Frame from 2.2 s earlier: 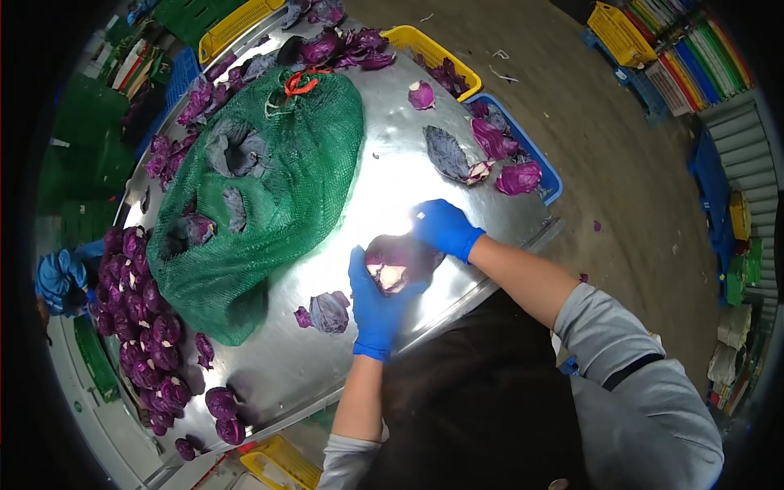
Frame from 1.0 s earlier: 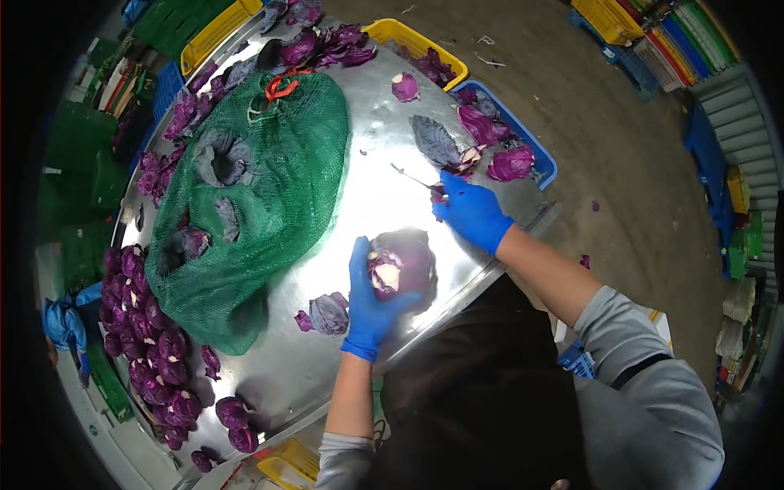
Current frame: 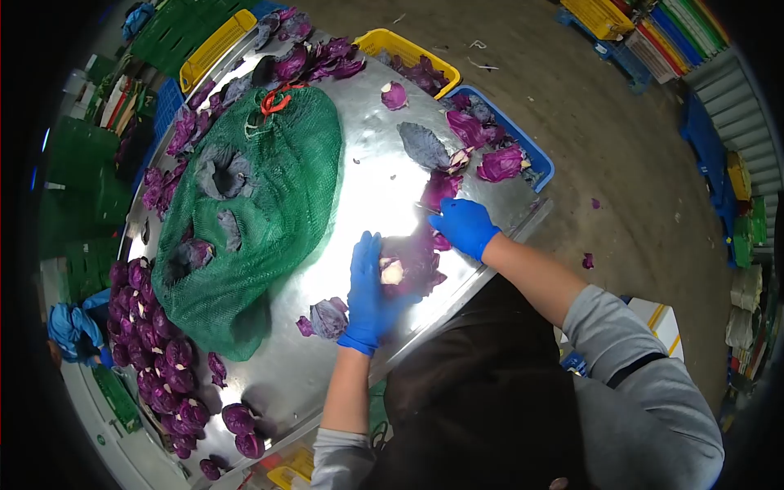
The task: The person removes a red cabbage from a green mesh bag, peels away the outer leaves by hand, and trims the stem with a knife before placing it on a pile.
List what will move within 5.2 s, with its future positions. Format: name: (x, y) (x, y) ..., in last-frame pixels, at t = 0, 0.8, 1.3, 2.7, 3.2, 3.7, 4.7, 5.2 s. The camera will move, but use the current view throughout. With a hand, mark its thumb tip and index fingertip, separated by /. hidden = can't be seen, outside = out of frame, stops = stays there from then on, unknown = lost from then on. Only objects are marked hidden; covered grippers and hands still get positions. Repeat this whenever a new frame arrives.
red cabbage: (404, 266) (391, 263) (385, 252) (389, 258) (395, 261) (393, 249) (409, 269) (392, 317)
curved knife: (429, 209) (405, 217) (389, 223) (375, 232) (350, 228) (347, 216) (400, 247) (379, 264)
left hand: (419, 288)/(370, 240) (418, 282)/(359, 252) (410, 278)/(356, 240) (413, 271)/(356, 253) (420, 272)/(364, 239) (419, 254)/(377, 237) (428, 286)/(392, 249) (419, 333)/(375, 304)
right hand: (427, 229)/(436, 212) (407, 220)/(411, 215) (401, 249)/(404, 229) (406, 255)/(405, 213) (382, 243)/(376, 221) (376, 223)/(380, 218) (427, 268)/(420, 249) (427, 264)/(420, 244)

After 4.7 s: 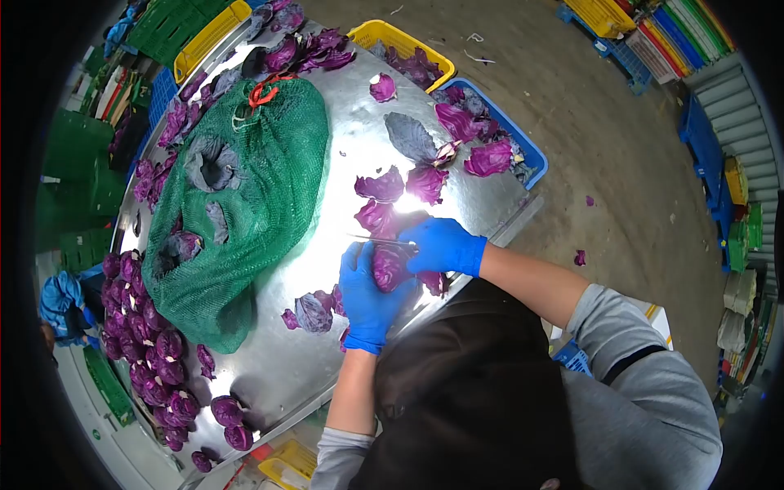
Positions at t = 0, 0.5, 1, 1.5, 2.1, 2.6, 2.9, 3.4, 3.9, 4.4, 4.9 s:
red cabbage: (392, 265) (373, 312) (375, 306) (373, 303) (375, 302) (374, 301) (371, 300) (322, 320) (333, 314) (334, 313) (339, 321)
curved knife: (383, 241) (361, 258) (337, 277) (327, 247) (329, 271) (327, 286) (321, 270) (383, 179) (304, 291) (314, 267) (323, 245)
bunch of loose purple cabbage leaves: hidden (399, 257) (378, 247) (378, 247) (378, 247) (378, 247) (378, 247) (411, 224) (413, 206) stops
left hand: (410, 282)/(374, 244) (400, 329)/(355, 299) (395, 317)/(351, 296) (393, 320)/(335, 290) (397, 312)/(334, 285) (400, 316)/(330, 294) (398, 314)/(325, 291) (288, 342)/(297, 311) (293, 320)/(314, 286) (315, 308)/(331, 285) (368, 318)/(341, 295)
right hand: (410, 263)/(404, 243) (411, 259)/(404, 238) (361, 294)/(370, 267) (358, 272)/(350, 241) (350, 298)/(350, 268) (352, 288)/(339, 277) (349, 273)/(347, 262) (402, 199)/(402, 185) (342, 307)/(322, 288) (339, 305)/(309, 264) (340, 274)/(320, 235)

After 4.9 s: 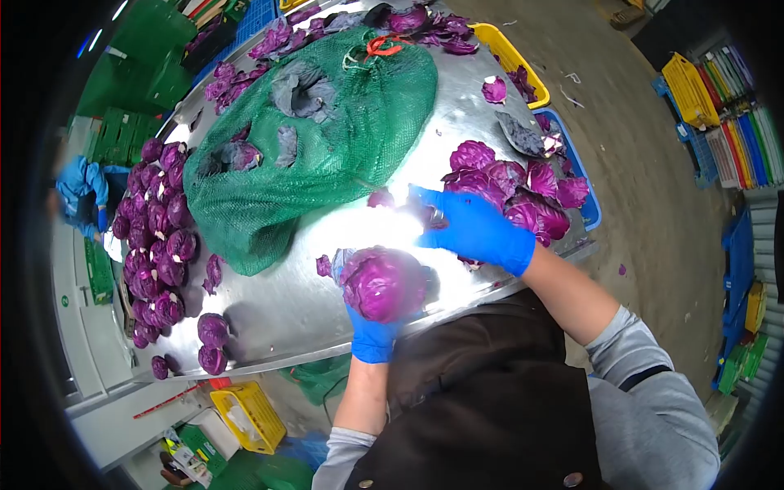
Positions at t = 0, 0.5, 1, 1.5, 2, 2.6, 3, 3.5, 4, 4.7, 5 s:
red cabbage: (382, 284) (376, 283) (294, 289) (229, 289) (149, 281) hidden hidden hidden hidden hidden hidden
red cabbage: hidden hidden hidden hidden hidden hidden (202, 200) (202, 200) (238, 226) (288, 223) (402, 244)
curved knife: (410, 205) hidden hidden hidden (480, 181) (475, 178) (472, 178) (366, 188) (266, 205) (413, 192) (469, 242)
green mesh bag: (307, 145) (307, 145) (307, 145) (307, 145) (307, 145) (307, 145) (308, 154) (319, 164) (322, 155) stops
bunch of loose purple cabbage leaves: (505, 194) (505, 194) (551, 163) (577, 216) stops
left hand: (411, 293)/(395, 261) (322, 280)/(354, 255) (272, 298)/(290, 271) (215, 298)/(222, 275) (140, 306)/(143, 285) (184, 175)/(187, 156) (222, 211)/(216, 223) (256, 269)/(253, 266) (233, 253)/(233, 245) (291, 276)/(281, 230) (418, 273)/(384, 220)
right hand: (417, 238)/(409, 195) (403, 249)/(401, 256) (528, 159)/(522, 161) (464, 197)/(462, 197) (468, 194)/(468, 199) (465, 197)/(464, 198) (465, 195)/(463, 196) (366, 165)/(365, 160) (258, 222)/(284, 234) (370, 232)/(380, 196) (456, 270)/(453, 255)

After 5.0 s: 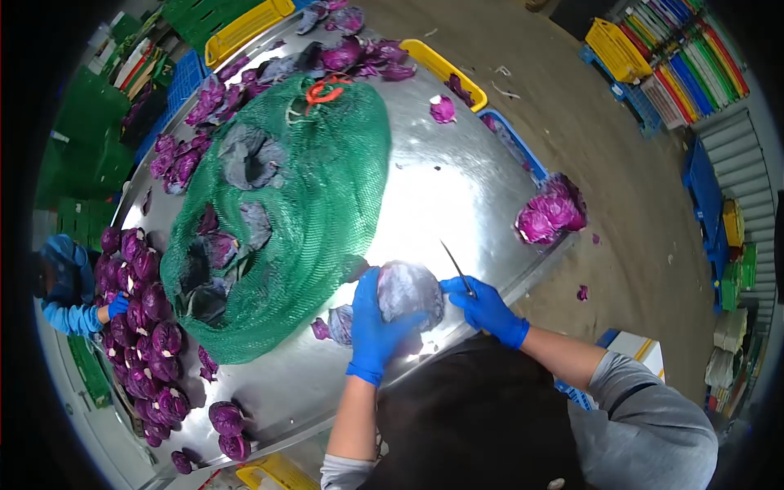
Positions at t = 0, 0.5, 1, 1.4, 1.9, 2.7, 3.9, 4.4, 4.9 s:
red cabbage: (407, 298) (454, 275) (446, 265) (445, 280) (440, 278) (439, 285) (441, 269) (440, 276) (455, 266)
curved knife: (459, 269) (480, 281) (461, 271) (431, 255) (431, 253) (414, 264) (414, 251) (418, 251) (422, 251)
left hand: (423, 316)/(373, 272) (454, 308)/(419, 260) (458, 296)/(409, 262) (443, 310)/(400, 273) (442, 282)/(383, 260) (444, 298)/(390, 269) (449, 285)/(393, 254) (451, 303)/(391, 262) (468, 285)/(405, 252)
right hand: (455, 299)/(447, 286) (478, 292)/(476, 284) (467, 284)/(469, 275) (464, 285)/(449, 262) (464, 280)/(450, 251) (437, 286)/(417, 257) (444, 275)/(428, 243) (442, 227)/(437, 219) (457, 250)/(451, 231)

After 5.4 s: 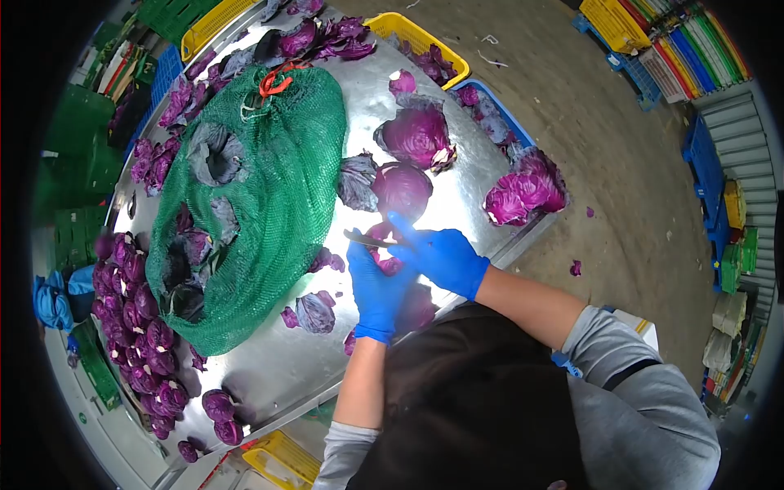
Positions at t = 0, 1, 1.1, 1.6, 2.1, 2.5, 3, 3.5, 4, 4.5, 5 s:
red cabbage: (386, 251) (382, 257) (378, 255) (394, 259) (372, 261) (374, 259) (372, 252) (375, 241) (372, 251) (360, 257) (366, 260)
curved knife: (374, 241) (378, 229) (368, 245) (383, 196) (354, 243) (356, 235) (375, 248) (371, 231) (367, 224) (381, 215) (396, 206)
left hand: (420, 258)/(382, 233) (404, 263)/(347, 239) (383, 249)/(369, 232) (411, 278)/(364, 240) (408, 280)/(347, 241) (399, 277)/(342, 242) (399, 264)/(346, 237) (402, 251)/(342, 235) (399, 260)/(347, 240) (374, 278)/(337, 246) (358, 280)/(346, 250)
right hand: (399, 256)/(394, 216) (395, 254)/(393, 221) (393, 258)/(391, 222) (387, 219)/(387, 200) (380, 270)/(374, 225) (386, 269)/(381, 229) (397, 269)/(400, 215) (394, 251)/(396, 210) (381, 253)/(384, 220) (391, 251)/(394, 224) (395, 259)/(390, 223)

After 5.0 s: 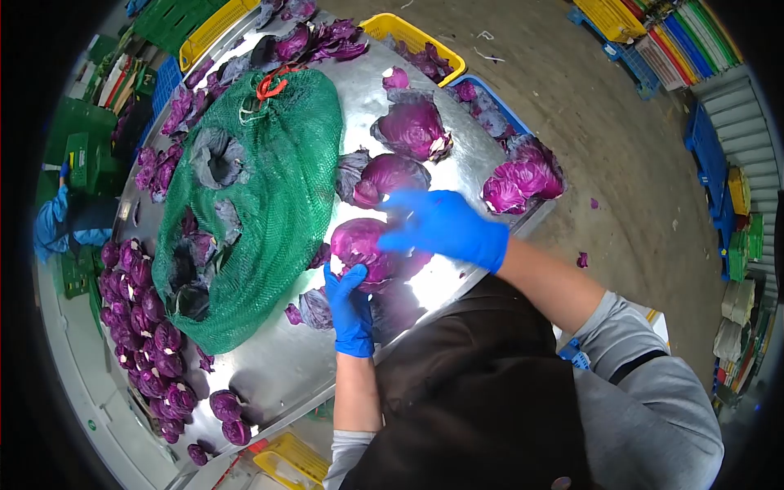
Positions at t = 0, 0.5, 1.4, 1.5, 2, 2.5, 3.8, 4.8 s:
red cabbage: (364, 251) (350, 259) (371, 283) (367, 289) (375, 258) (374, 243) (393, 269) (336, 310)
curved knife: (391, 197) (406, 187) (396, 151) (395, 147) (372, 222) (367, 245) (354, 240) (353, 260)
left hand: (355, 270)/(345, 243) (315, 281)/(332, 250) (324, 288)/(352, 251) (403, 282)/(372, 263) (401, 270)/(329, 243) (404, 244)/(364, 223) (416, 285)/(343, 249) (350, 298)/(325, 276)
right hand: (389, 245)/(383, 212) (421, 219)/(426, 203) (383, 197)/(388, 184) (402, 187)/(407, 174) (385, 261)/(375, 228) (387, 261)/(390, 207) (384, 255)/(371, 225) (360, 294)/(337, 260)

